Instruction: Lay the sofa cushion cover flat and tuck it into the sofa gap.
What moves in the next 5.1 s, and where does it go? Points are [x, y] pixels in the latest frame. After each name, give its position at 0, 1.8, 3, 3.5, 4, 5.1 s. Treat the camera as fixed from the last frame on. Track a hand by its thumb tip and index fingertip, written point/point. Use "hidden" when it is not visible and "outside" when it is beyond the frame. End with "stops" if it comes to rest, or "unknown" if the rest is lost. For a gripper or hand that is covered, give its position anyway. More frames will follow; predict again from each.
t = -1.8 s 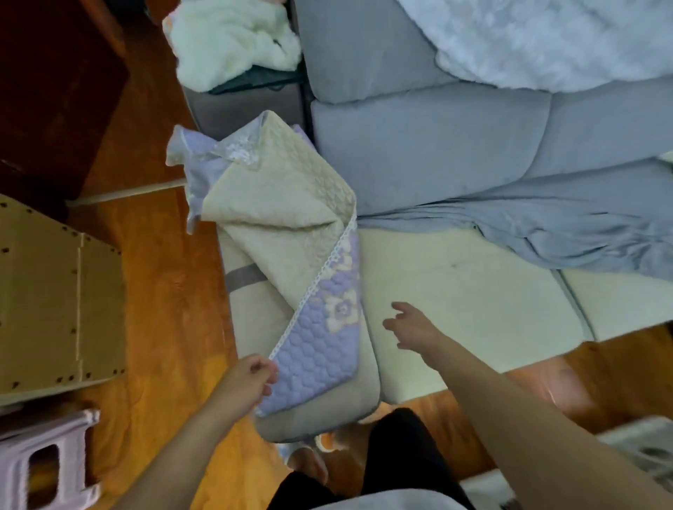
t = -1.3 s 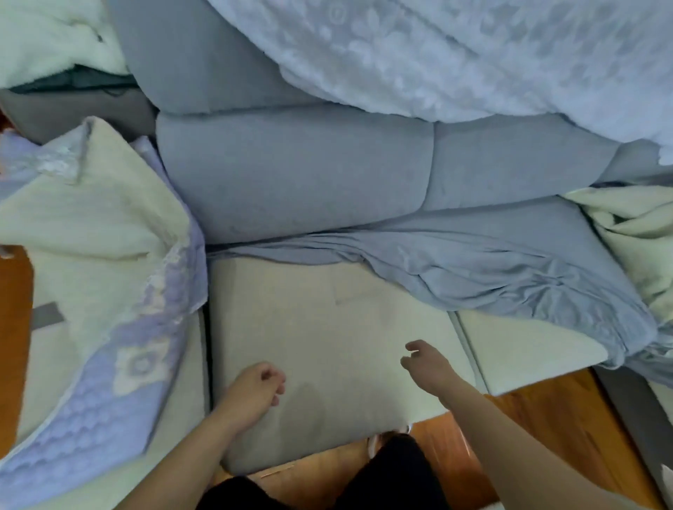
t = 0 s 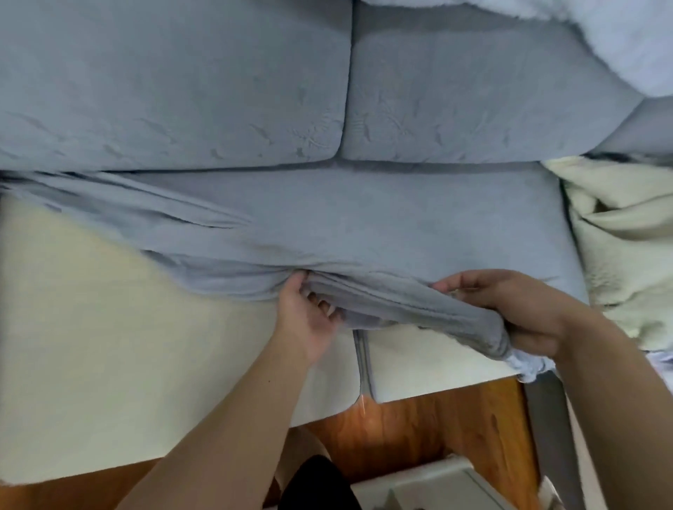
gray fitted seat cover: [347, 231] [339, 296] [334, 270] [349, 277] [331, 270] [343, 279]
left hand: [313, 269]/[325, 271] [236, 504]/[228, 471] [322, 444]/[335, 419] [342, 487]/[331, 473] [306, 469]/[328, 445] outside/[214, 467]
right hand: [451, 300]/[433, 301] [440, 463]/[437, 464] [414, 420]/[412, 405] [409, 464]/[407, 452] [447, 397]/[448, 388] [228, 430]/[223, 425]

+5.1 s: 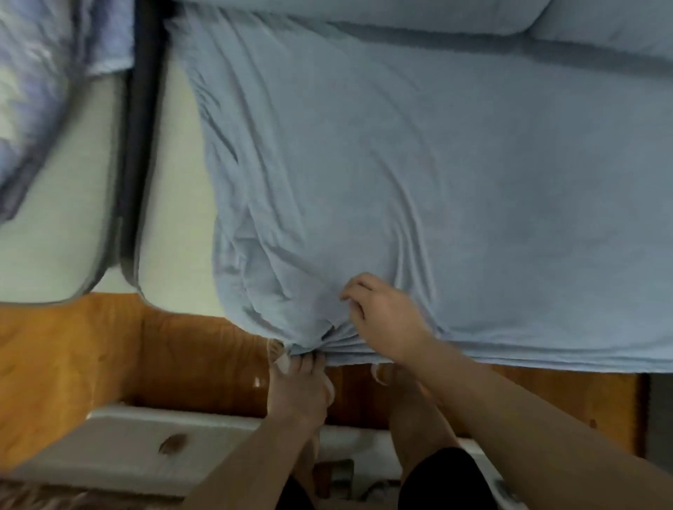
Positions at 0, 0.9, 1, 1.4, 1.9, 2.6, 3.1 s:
gray fitted seat cover: [473, 200] [525, 199] [549, 206] [531, 210] [515, 200] [492, 210] [416, 222]
left hand: [322, 393]/[319, 348] [320, 412]/[316, 384] [331, 412]/[331, 391] [340, 396]/[340, 379] [307, 378]/[317, 361] [174, 343]/[196, 365] [99, 393]/[145, 378]
right hand: [356, 303]/[347, 300] [338, 252]/[336, 253] [387, 237]/[378, 238] [284, 282]/[274, 290] [261, 305]/[251, 306] [204, 350]/[202, 354] [178, 298]/[165, 301]

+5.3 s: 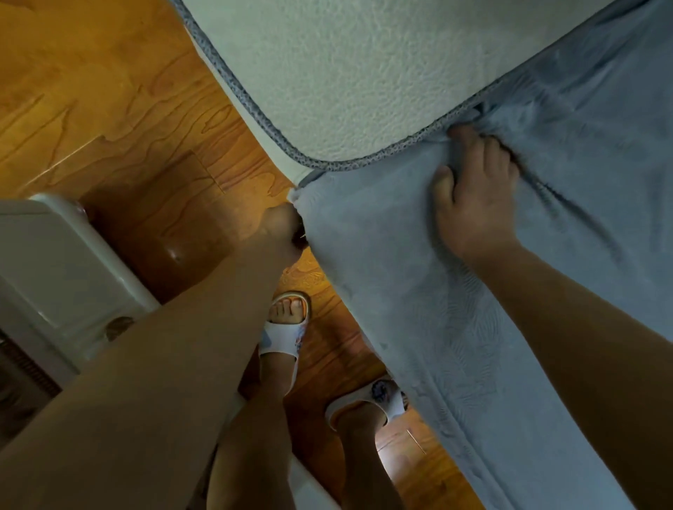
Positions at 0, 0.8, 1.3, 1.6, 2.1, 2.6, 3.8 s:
gray fitted seat cover: [547, 379] outside stops
left hand: [299, 208]/[309, 208] [376, 290]/[368, 234] outside outside outside outside outside
right hand: [447, 167]/[460, 129] [619, 360]/[630, 328] outside outside outside outside outside

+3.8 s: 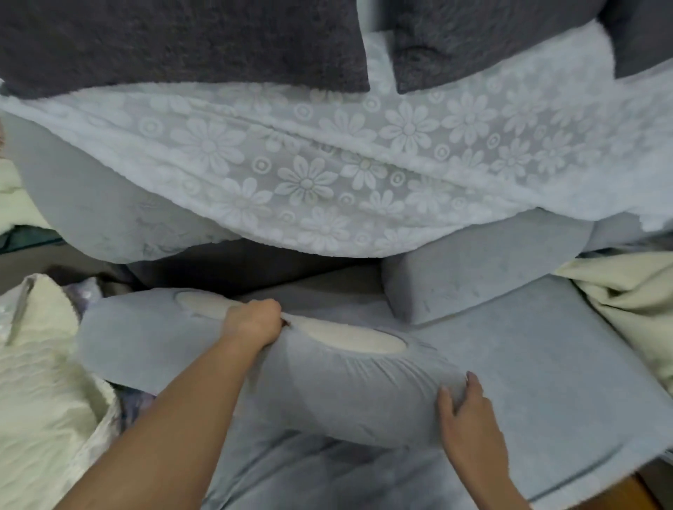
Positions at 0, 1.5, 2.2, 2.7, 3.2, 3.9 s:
long gray back cushion: [273, 363] [619, 445] [589, 407] outside outside outside
left hand: [275, 317]/[274, 321] [640, 449]/[612, 428] [443, 318]/[401, 323] [543, 288]/[508, 300] outside outside
right hand: [439, 390]/[463, 375] outside outside outside outside outside

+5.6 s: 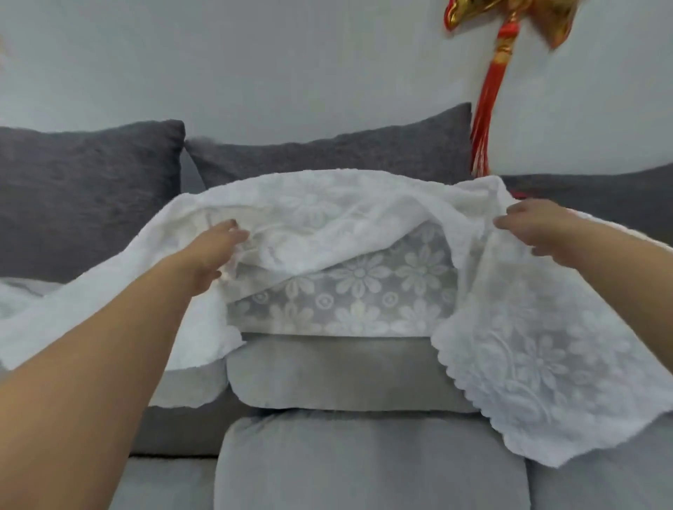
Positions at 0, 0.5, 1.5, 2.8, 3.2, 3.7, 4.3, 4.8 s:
long gray back cushion: [373, 463] [373, 463] [373, 463] [389, 496] [388, 482] [375, 489] [378, 500] outside
white floral lace cloth: [347, 237] [365, 291] [415, 212] [346, 271] [316, 236] [359, 274] stops
left hand: [247, 231]/[238, 221] [261, 216]/[254, 229] [313, 111]/[288, 91] [206, 443]/[213, 449] [176, 240]/[136, 201] [287, 464]/[271, 444] [276, 443]/[265, 450] outside
right hand: [491, 215]/[500, 210] [487, 346]/[551, 349] [594, 154]/[589, 127] [437, 442]/[444, 423] [400, 433]/[404, 422] [469, 440]/[481, 420] [484, 433]/[496, 421] outside

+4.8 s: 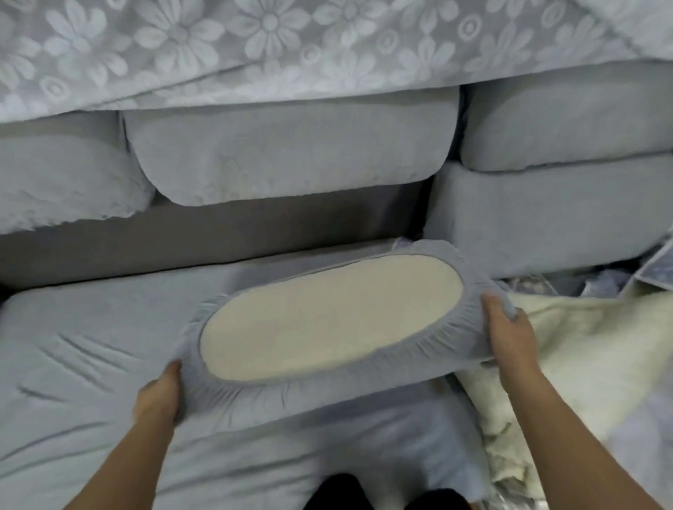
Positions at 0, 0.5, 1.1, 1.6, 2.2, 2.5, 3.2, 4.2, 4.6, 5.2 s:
gray fitted seat cover: [221, 447] [221, 447] [221, 447] [221, 447] [221, 447] [221, 447] [221, 447] [216, 434] [208, 418] [95, 427]
long gray back cushion: [342, 336] outside outside outside outside hidden hidden hidden hidden hidden
left hand: [177, 360]/[166, 393] [271, 401]/[266, 417] outside outside outside outside outside outside outside outside
right hand: [486, 291]/[497, 306] outside unknown

